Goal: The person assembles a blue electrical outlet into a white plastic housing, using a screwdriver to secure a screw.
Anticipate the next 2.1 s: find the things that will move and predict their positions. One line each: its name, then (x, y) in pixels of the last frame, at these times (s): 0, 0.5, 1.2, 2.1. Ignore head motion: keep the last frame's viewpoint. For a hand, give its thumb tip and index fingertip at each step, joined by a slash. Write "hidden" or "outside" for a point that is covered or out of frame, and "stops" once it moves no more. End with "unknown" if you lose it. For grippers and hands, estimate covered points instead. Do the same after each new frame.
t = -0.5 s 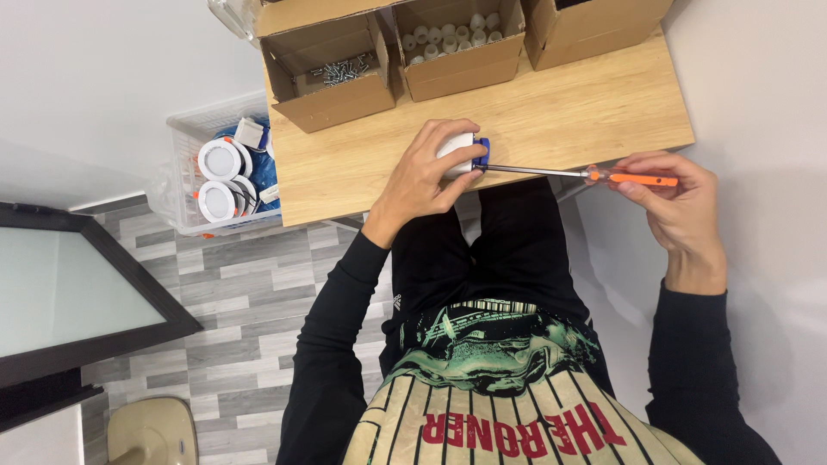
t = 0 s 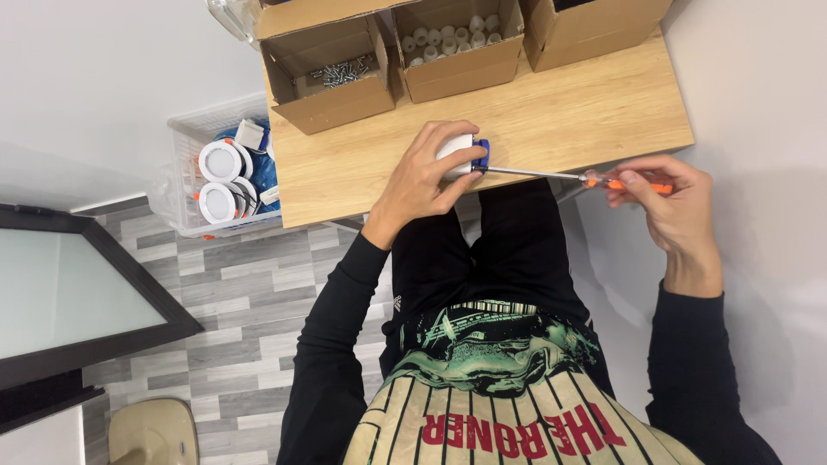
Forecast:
right hand: (623, 173)/(621, 171) (606, 203)/(618, 168) (617, 190)/(624, 167) (622, 171)/(619, 175)

